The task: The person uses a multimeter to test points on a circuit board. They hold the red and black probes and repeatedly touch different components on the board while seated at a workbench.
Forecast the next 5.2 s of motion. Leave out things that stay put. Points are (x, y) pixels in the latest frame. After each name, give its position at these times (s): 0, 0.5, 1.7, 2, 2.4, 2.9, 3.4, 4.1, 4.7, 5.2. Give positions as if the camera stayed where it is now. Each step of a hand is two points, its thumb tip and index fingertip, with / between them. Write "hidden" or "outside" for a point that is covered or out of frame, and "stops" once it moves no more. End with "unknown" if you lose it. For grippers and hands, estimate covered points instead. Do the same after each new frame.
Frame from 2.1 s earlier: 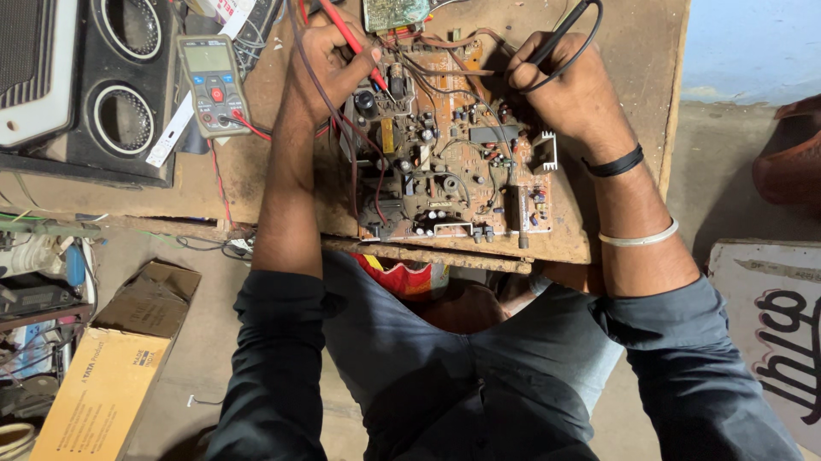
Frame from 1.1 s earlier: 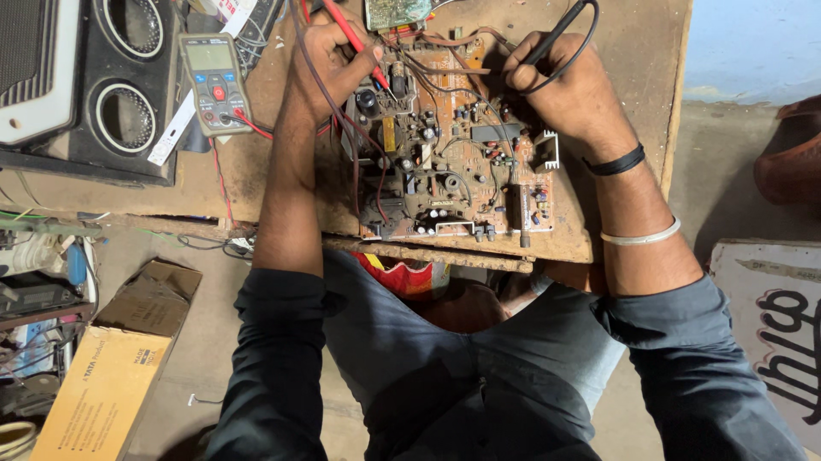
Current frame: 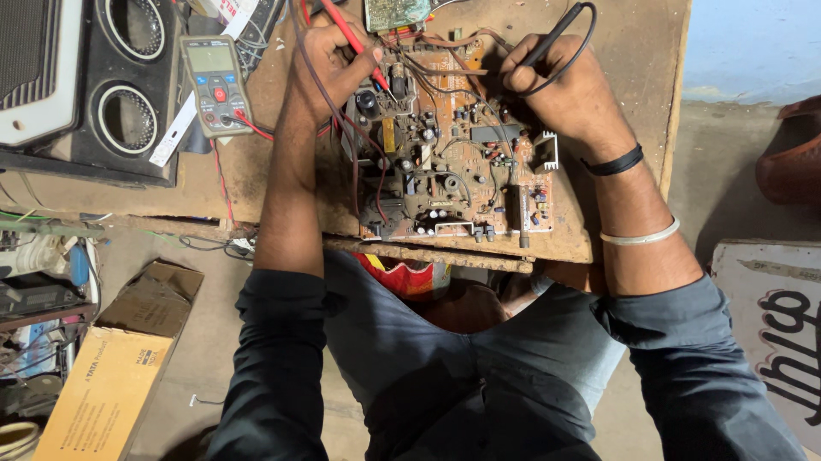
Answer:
black multimeter probe: (541, 49) (542, 52) (541, 48) (544, 44) (533, 52) (525, 61) (512, 85) (504, 108) (531, 55) (550, 39)
right hand: (497, 76)/(510, 74) (506, 76)/(512, 76) (509, 71)/(514, 74) (512, 69)/(516, 72) (493, 86)/(504, 79) (489, 94)/(499, 86) (486, 116)/(498, 103) (488, 121)/(469, 84) (501, 63)/(495, 53) (547, 28)/(539, 42)

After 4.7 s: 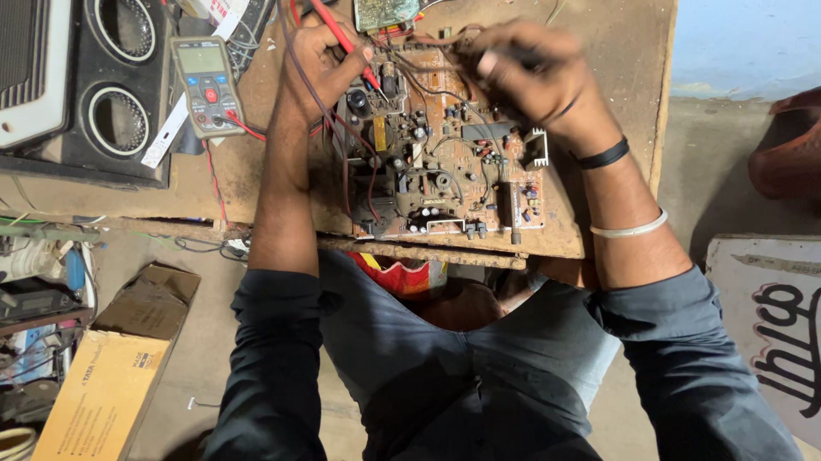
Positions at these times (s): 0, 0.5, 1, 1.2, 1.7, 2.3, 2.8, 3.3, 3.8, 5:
black multimeter probe: (520, 55) (539, 40) (557, 43) (559, 43) (559, 41) (550, 42) (523, 51) (525, 49) (527, 79) (529, 74)
right hand: (491, 64)/(485, 54) (536, 29)/(528, 43) (547, 31)/(547, 48) (561, 24)/(554, 44) (554, 38)/(554, 54) (540, 29)/(534, 45) (496, 59)/(499, 75) (496, 65)/(500, 77) (502, 95)/(487, 86) (495, 93)/(487, 87)

